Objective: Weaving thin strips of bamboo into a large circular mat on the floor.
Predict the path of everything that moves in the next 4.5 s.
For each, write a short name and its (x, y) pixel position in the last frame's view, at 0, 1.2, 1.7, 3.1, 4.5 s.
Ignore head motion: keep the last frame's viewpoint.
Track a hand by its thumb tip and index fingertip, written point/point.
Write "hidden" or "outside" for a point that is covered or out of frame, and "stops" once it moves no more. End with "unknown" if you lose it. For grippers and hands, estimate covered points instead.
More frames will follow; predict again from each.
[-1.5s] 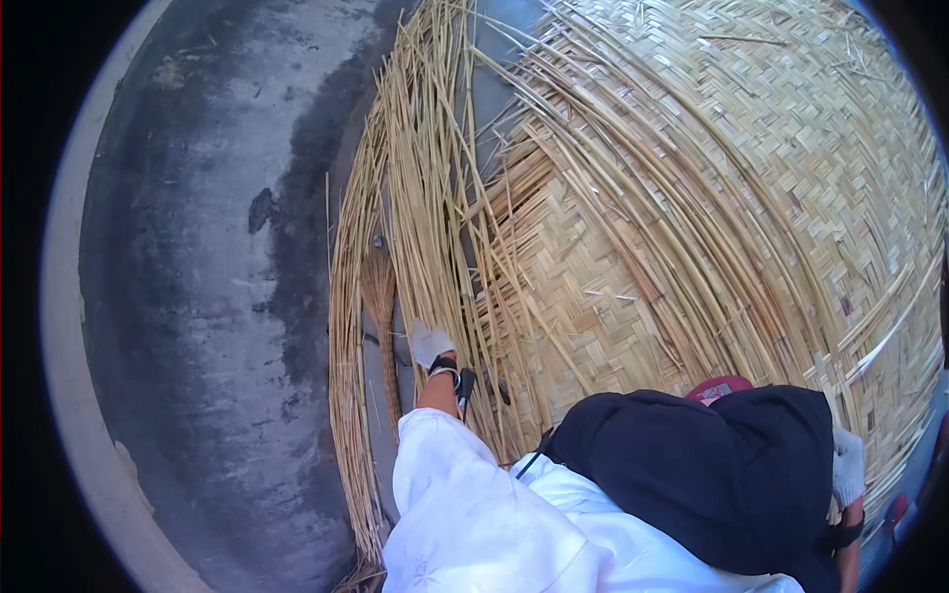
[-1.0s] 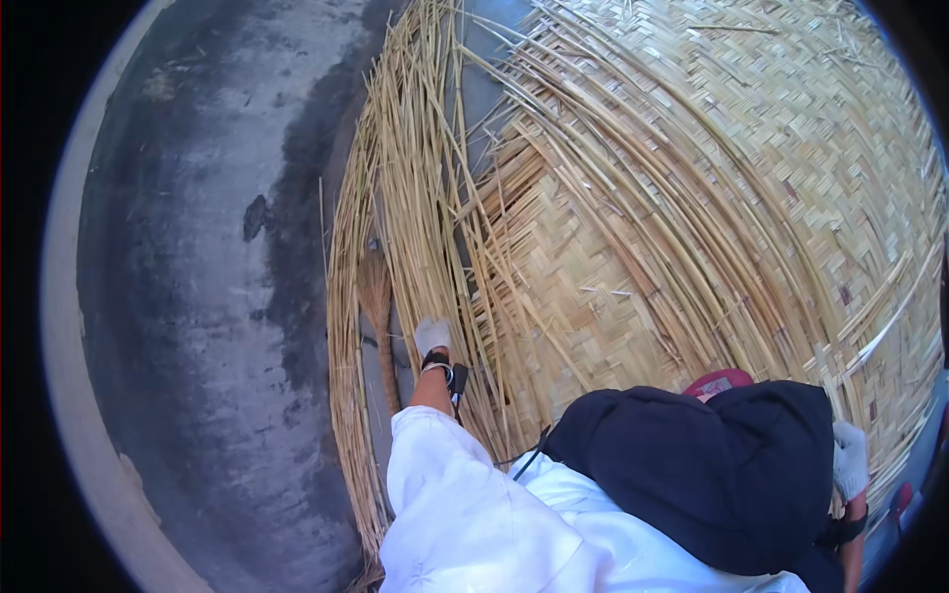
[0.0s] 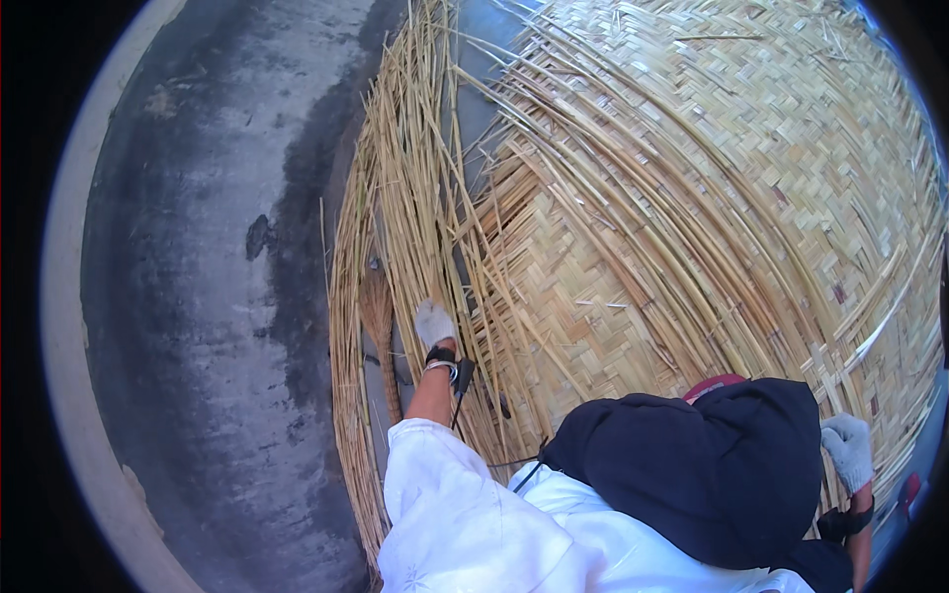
long thin bamboo strip: hidden hidden (384, 339) (908, 242) (837, 322)
left hand: (437, 305)/(434, 300) (432, 384)/(422, 395) (405, 356)/(404, 355) (779, 272)/(784, 249) (840, 297)/(840, 300)

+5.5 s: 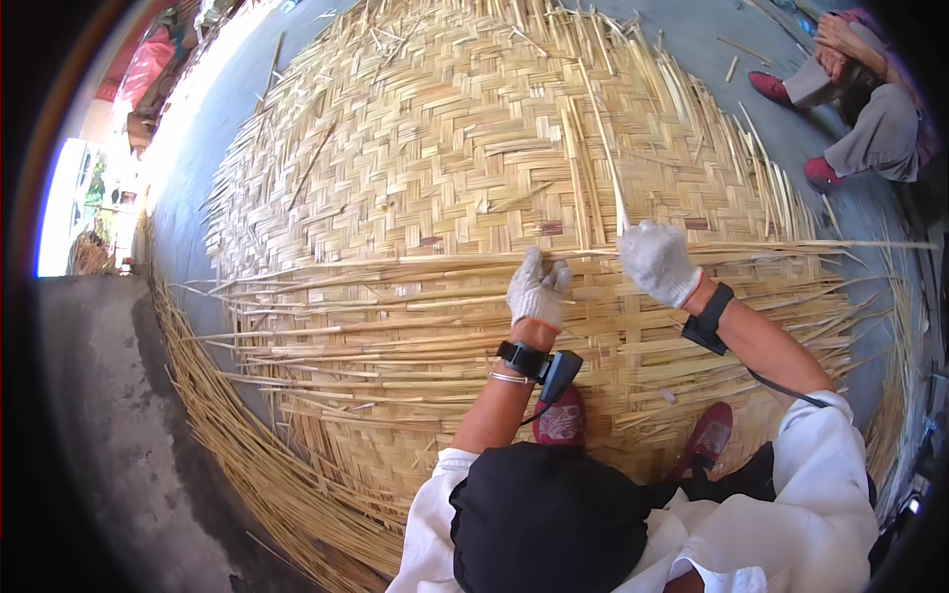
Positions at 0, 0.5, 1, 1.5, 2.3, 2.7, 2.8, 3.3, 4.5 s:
long thin bamboo strip: (575, 252) (582, 269) (575, 271) (570, 271) (607, 250) (611, 238) (615, 240) (633, 207) (547, 133)
left hand: (531, 250)/(538, 257) (552, 262)/(551, 262) (551, 261)/(550, 268) (553, 261)/(556, 261) (599, 269)/(589, 239) (467, 197)/(473, 184) (518, 201)/(511, 177) (573, 215)/(554, 223) (537, 140)/(541, 128)
right hand: (628, 257)/(631, 255) (600, 264)/(605, 262) (587, 270)/(594, 267) (593, 279)/(603, 279) (644, 243)/(651, 235) (647, 234)/(656, 230) (643, 234)/(657, 233) (710, 211)/(723, 212) (586, 175)/(591, 179)

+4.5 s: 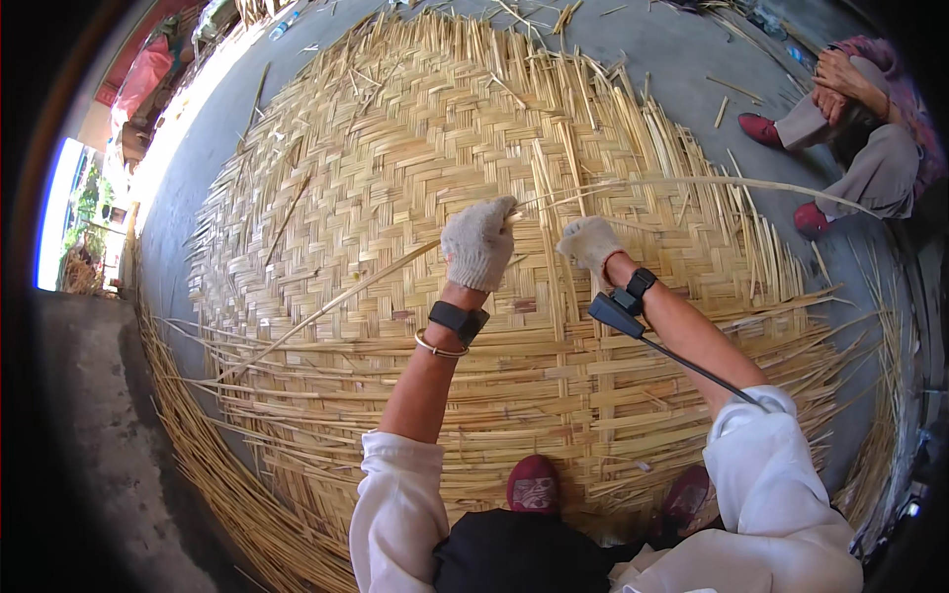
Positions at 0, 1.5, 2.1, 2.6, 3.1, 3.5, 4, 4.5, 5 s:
long thin bamboo strip: (519, 209) (552, 300) (547, 293) (549, 293) (547, 295) (568, 296) (565, 312) (573, 316) (561, 351)
left hand: (508, 218)/(513, 203) (544, 297)/(531, 296) (536, 290)/(530, 286) (537, 289)/(529, 287) (541, 298)/(531, 293) (541, 294)/(526, 293) (542, 313)/(524, 312) (564, 354)/(566, 330) (340, 571)/(344, 575)
right hand: (563, 244)/(569, 247) (623, 281)/(633, 282) (627, 281)/(636, 280) (654, 276)/(665, 277) (624, 285)/(633, 283) (614, 291)/(627, 290) (605, 309)/(616, 306) (607, 303)/(613, 299) (675, 204)/(677, 211)

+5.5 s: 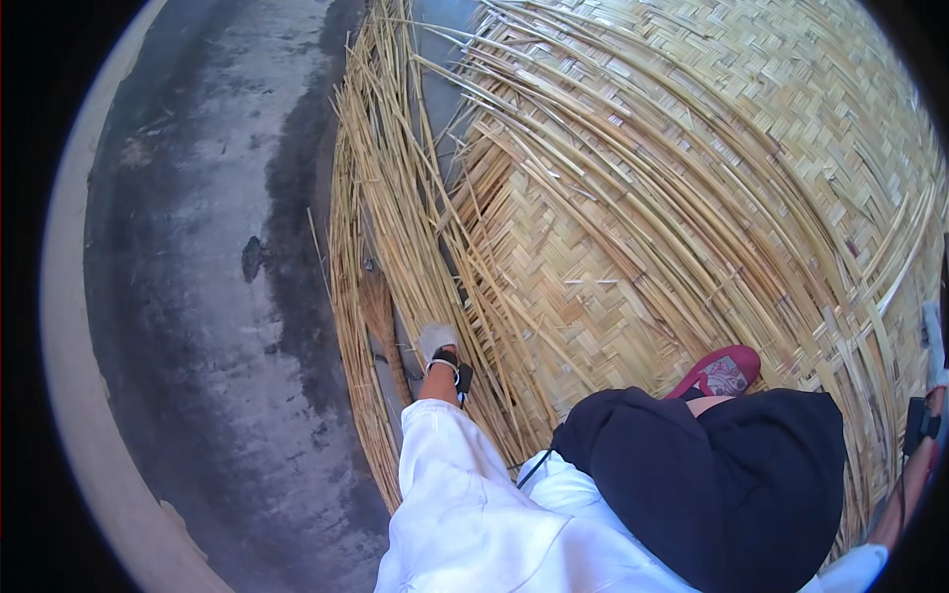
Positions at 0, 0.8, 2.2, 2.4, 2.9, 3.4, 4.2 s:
long thin bamboo strip: (432, 319) (904, 243) hidden hidden hidden (921, 425) (906, 362)
right hand: (930, 309)/(926, 316) (870, 275)/(838, 241) unknown

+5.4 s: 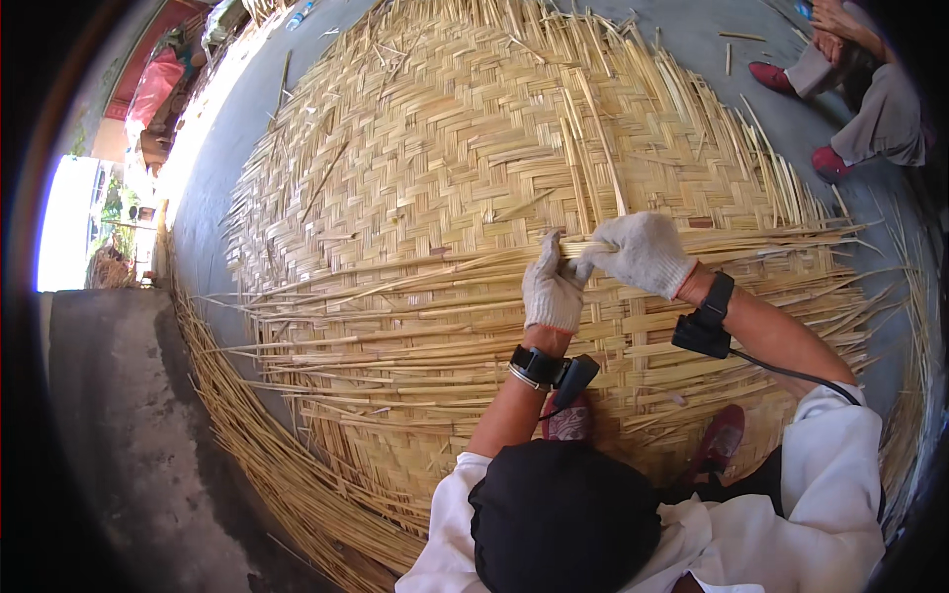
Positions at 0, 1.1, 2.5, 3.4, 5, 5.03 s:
long thin bamboo strip: (572, 249) (556, 209) (609, 238) (605, 238) (548, 142) (542, 141)
left hand: (546, 240)/(558, 230) (425, 207)/(433, 202) (585, 249)/(586, 252) (577, 249)/(574, 249) (547, 185)/(545, 175) (545, 185)/(544, 175)
right hand: (592, 254)/(605, 245) (649, 221)/(652, 214) (637, 221)/(641, 215) (640, 232)/(644, 228) (603, 185)/(610, 187) (602, 181)/(609, 183)

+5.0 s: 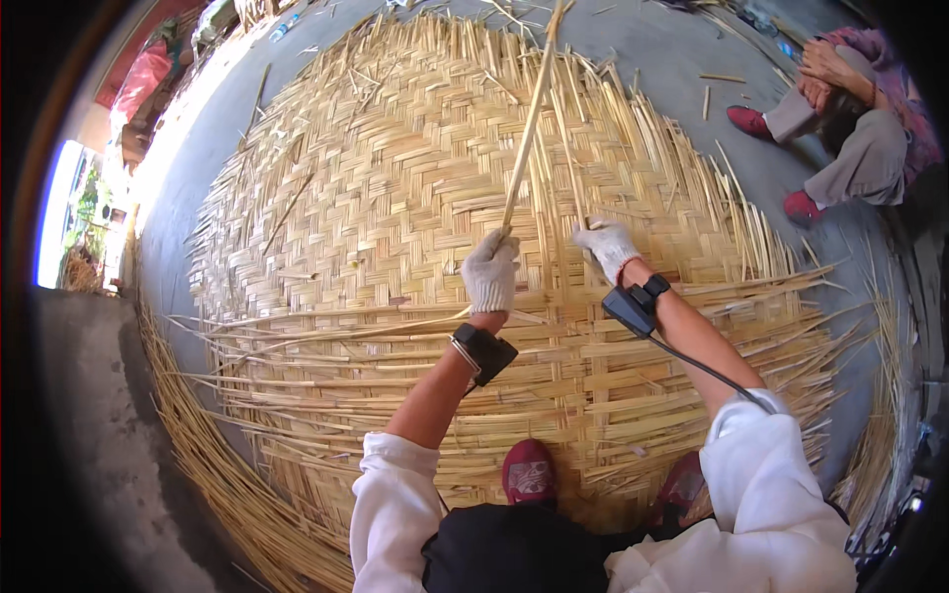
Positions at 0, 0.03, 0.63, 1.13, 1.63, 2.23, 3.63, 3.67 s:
long thin bamboo strip: (515, 193) (509, 191) (521, 211) (555, 232) (562, 252) (572, 296) (548, 301) (548, 301)
short bamboo stick: hidden hidden (586, 202) (618, 198) (600, 240) (642, 255) (738, 277) (738, 298)
left hand: (511, 239)/(510, 227) (509, 239)/(508, 227) (528, 238)/(531, 234) (538, 247)/(542, 242) (529, 260)/(530, 260) (531, 263)/(525, 264) (408, 407)/(388, 389) (371, 422)/(350, 408)
right hand: (569, 238)/(576, 239) (568, 234)/(575, 235) (561, 214)/(554, 217) (582, 206)/(575, 201) (596, 238)/(599, 238) (628, 256)/(630, 256) (704, 292)/(710, 284) (714, 313)/(719, 305)

